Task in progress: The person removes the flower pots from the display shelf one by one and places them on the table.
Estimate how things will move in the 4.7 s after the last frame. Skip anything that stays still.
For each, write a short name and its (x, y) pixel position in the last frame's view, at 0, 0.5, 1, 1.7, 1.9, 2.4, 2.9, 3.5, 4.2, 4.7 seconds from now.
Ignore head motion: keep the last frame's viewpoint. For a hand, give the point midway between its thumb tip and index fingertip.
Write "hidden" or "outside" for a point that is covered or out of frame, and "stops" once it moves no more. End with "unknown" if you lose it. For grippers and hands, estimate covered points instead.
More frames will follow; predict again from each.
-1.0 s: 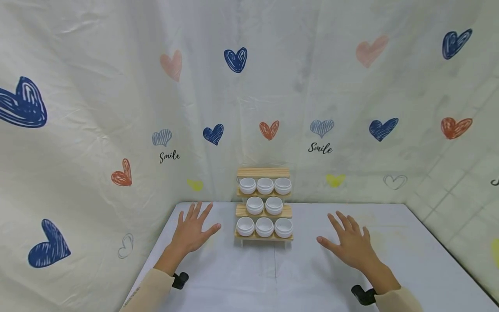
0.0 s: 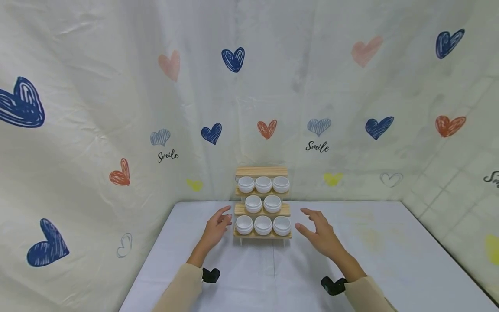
right hand: (306, 217) (302, 211) (301, 199) (297, 189) (297, 189) (294, 185) (291, 184) stops

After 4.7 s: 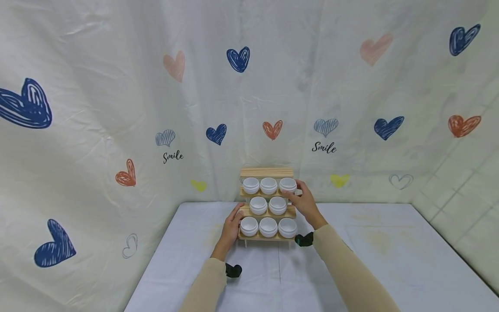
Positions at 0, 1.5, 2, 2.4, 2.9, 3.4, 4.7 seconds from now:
small white ceramic flower pot: (288, 185) (303, 192) (305, 198) (307, 203) (311, 211) (314, 216) (317, 218)
right hand: (294, 186) (309, 192) (312, 196) (314, 202) (318, 210) (321, 216) (324, 217)

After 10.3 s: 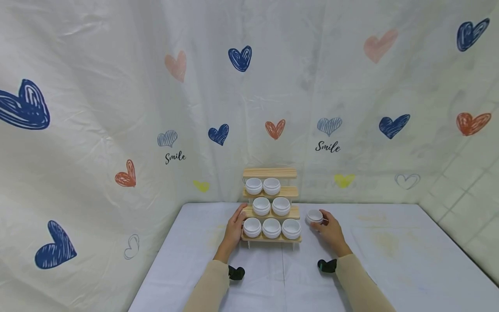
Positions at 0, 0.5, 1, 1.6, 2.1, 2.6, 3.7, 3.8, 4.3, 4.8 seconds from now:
right hand: (324, 218) (325, 217) (331, 216) (336, 217) (336, 219) (334, 215) (302, 189) (300, 187) (291, 183) (285, 182)

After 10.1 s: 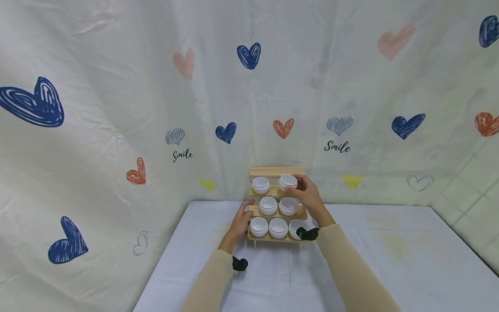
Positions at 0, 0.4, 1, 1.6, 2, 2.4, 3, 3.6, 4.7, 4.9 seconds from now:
small white ceramic flower pot: (288, 182) (287, 184) (293, 186) (301, 191) (304, 192) (305, 193) (311, 196) (318, 200) (329, 215) (331, 218)
right hand: (295, 182) (294, 183) (300, 186) (308, 192) (310, 192) (312, 193) (317, 195) (325, 199) (336, 214) (338, 216)

